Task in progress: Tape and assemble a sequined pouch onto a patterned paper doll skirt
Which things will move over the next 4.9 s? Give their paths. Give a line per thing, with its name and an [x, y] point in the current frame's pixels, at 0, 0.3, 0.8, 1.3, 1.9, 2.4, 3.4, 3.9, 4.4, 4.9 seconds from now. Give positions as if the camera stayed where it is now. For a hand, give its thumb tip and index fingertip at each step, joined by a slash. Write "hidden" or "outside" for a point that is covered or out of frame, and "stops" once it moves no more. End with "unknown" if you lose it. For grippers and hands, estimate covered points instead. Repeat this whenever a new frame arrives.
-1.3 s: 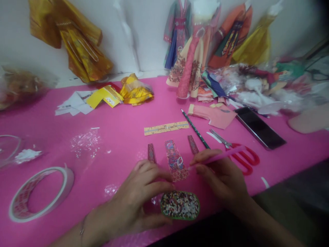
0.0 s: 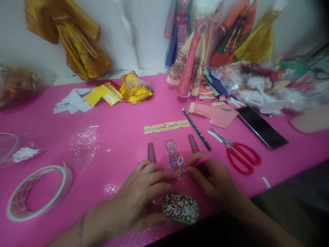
green oval tin of sequins: [180, 209] [180, 209] [181, 208] [180, 209] [180, 209] [181, 209] [180, 207] [177, 204] [177, 202] [175, 201]
pink pick-up pen: [202, 160] [202, 160] [202, 160] [201, 160] [201, 160] [200, 160] [207, 158] [226, 176] [242, 208] [245, 219]
left hand: [176, 223]/[186, 191] [176, 225]/[185, 191] [176, 225]/[184, 190] [177, 225]/[185, 190] [176, 226]/[184, 190] [175, 226]/[182, 191] [176, 225]/[185, 192] [172, 224]/[177, 191] [172, 227]/[173, 189] [171, 225]/[171, 188]
right hand: [190, 169]/[188, 166] [189, 168]/[189, 167] [190, 168]/[188, 166] [189, 168]/[188, 166] [189, 168]/[187, 166] [189, 168]/[187, 165] [192, 166]/[191, 164] [199, 186]/[201, 180] [202, 197]/[201, 198] [205, 218]/[192, 210]

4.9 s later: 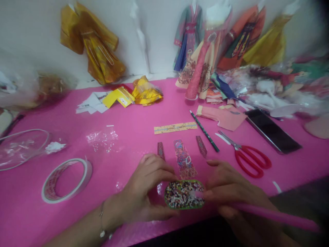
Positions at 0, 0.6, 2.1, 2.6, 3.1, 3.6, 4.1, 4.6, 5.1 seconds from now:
pink pick-up pen: [252, 210] [239, 211] [238, 205] [230, 162] [213, 161] [210, 161] [209, 161] [209, 161] [215, 157]
left hand: [181, 217]/[180, 183] [181, 216]/[181, 186] [182, 212]/[184, 184] [182, 211]/[189, 183] stops
right hand: [213, 208]/[201, 201] [201, 203]/[196, 206] [207, 202]/[200, 203] [208, 169]/[205, 165] [200, 165]/[196, 166] [199, 165]/[195, 166] [198, 166]/[194, 166] [197, 167]/[194, 167] [202, 161]/[200, 164]

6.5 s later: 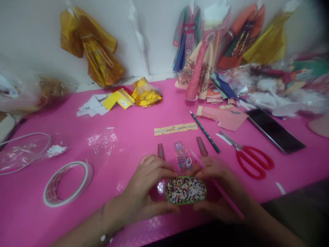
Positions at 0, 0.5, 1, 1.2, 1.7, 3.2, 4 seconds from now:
left hand: [183, 214]/[181, 179] [175, 222]/[169, 172] [172, 226]/[175, 189] [173, 227]/[182, 187] [166, 211]/[176, 187] [179, 210]/[177, 181] [178, 211]/[177, 190]

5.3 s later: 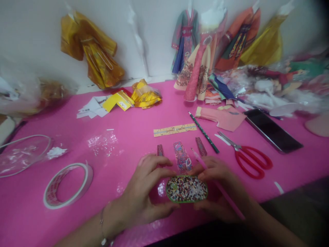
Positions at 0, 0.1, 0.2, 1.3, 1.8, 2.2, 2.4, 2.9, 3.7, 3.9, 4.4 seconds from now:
green oval tin of sequins: [187, 189] [187, 189] [187, 189] [187, 194] [186, 196] [186, 196] [186, 196] [186, 189] [169, 159] stops
pink pick-up pen: [217, 183] [217, 183] [216, 183] [245, 218] [236, 216] [237, 216] [237, 216] [250, 193] [213, 161] stops
left hand: [179, 207]/[178, 177] [180, 206]/[179, 176] [180, 204]/[179, 175] [182, 209]/[183, 180] [182, 209]/[183, 182] [182, 209]/[183, 182] [182, 209]/[183, 183] [179, 204]/[180, 178] [164, 169]/[161, 157] stops
right hand: [196, 208]/[199, 182] [197, 207]/[199, 181] [196, 206]/[198, 181] [201, 202]/[193, 206] [201, 204]/[188, 203] [199, 203]/[186, 202] [198, 203]/[186, 201] [211, 191]/[204, 191] [200, 167]/[195, 167] stops

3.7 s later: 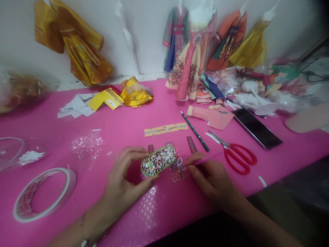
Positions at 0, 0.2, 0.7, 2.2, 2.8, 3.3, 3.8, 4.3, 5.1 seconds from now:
green oval tin of sequins: [159, 160] [159, 160] [160, 161] [163, 165] [172, 181] [175, 185] stops
pink pick-up pen: [203, 160] [201, 160] [201, 161] [212, 159] [208, 179] stops
left hand: [154, 170]/[150, 158] [154, 172]/[150, 159] [154, 171]/[151, 158] [157, 175]/[153, 162] [167, 196]/[164, 173] [169, 201]/[167, 173] [163, 199]/[163, 189] [164, 199]/[165, 189] [158, 198]/[164, 189]
right hand: [190, 167]/[186, 167] [190, 168]/[185, 167] [188, 168]/[185, 167] [195, 162]/[191, 161] [186, 195]/[189, 169] [184, 195]/[190, 176] [184, 196]/[191, 177] [184, 195]/[190, 177] [185, 198]/[189, 178]

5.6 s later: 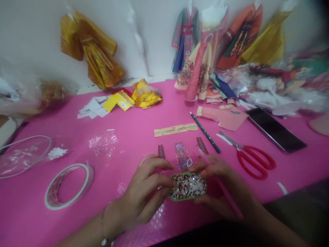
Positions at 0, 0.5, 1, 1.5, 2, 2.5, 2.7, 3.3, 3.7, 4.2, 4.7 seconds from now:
left hand: [164, 186]/[176, 187] [170, 194]/[177, 182] [164, 194]/[174, 183] [165, 198]/[175, 189] [167, 200]/[179, 183] [162, 187]/[173, 186] [165, 190]/[173, 189] [167, 193]/[177, 186] [164, 186]/[173, 188] [181, 205]/[177, 172] [181, 202]/[178, 176]
right hand: [196, 198]/[202, 179] [195, 200]/[201, 182] [195, 200]/[202, 182] [195, 200]/[201, 181] [196, 199]/[201, 181] [195, 201]/[201, 182] [195, 201]/[201, 183] [195, 200]/[201, 182] [194, 201]/[200, 183] [196, 200]/[203, 179] [200, 204]/[203, 177]

